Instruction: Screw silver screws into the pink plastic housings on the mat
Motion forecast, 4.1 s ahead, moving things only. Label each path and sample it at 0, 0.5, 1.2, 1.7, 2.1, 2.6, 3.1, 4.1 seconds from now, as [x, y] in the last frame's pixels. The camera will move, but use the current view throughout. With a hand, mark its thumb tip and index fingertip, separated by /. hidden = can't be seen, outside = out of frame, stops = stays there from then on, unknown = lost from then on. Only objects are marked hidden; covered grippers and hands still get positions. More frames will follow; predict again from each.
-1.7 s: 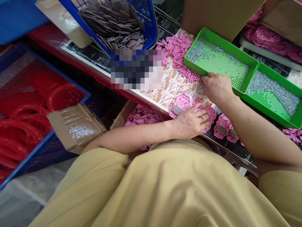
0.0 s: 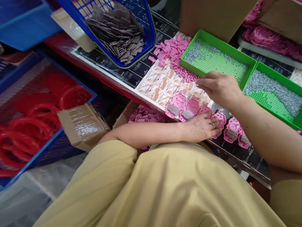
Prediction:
small pink plastic piece: hidden [196, 77] [232, 116] hidden hidden hidden hidden hidden
small pink plastic piece: hidden hidden hidden hidden hidden [221, 77] [245, 122] hidden
left hand: [213, 132]/[220, 130] [216, 138]/[225, 130] [230, 138]/[233, 136] [229, 138]/[234, 137] [229, 138]/[230, 138] [232, 139]/[239, 138] [239, 143]/[244, 142] [234, 141]/[241, 141]
right hand: [201, 86]/[197, 87] [201, 80]/[195, 80] [230, 114]/[230, 116] [224, 98]/[223, 98] [190, 80]/[193, 86] [221, 81]/[216, 78] [243, 119]/[243, 120] [280, 133]/[290, 124]

